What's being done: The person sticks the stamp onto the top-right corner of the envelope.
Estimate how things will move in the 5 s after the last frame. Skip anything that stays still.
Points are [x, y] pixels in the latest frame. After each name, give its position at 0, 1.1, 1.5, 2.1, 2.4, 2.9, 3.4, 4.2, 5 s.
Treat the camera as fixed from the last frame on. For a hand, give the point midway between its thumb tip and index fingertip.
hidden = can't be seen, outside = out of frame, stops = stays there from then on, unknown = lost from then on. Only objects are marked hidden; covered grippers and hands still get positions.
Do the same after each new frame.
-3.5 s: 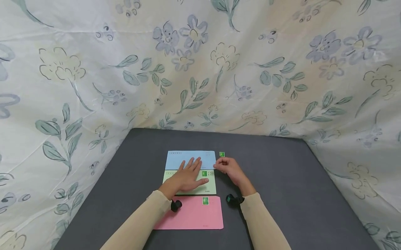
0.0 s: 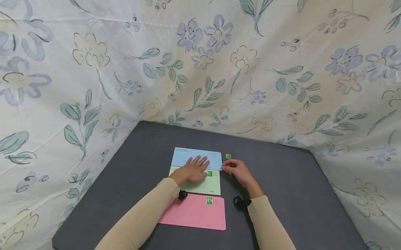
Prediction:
right hand: [224, 167] [232, 158] [233, 155] [233, 151] [232, 151] [232, 151] [234, 152] [232, 155] [233, 156]

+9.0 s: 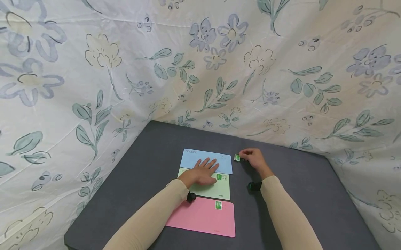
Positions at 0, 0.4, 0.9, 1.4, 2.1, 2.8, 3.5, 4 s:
green postage stamp: [237, 158] [235, 157] [231, 156] [229, 155] [226, 155] [224, 155] stops
right hand: [242, 155] [239, 154] [236, 153] [234, 152] [230, 152] [228, 152] stops

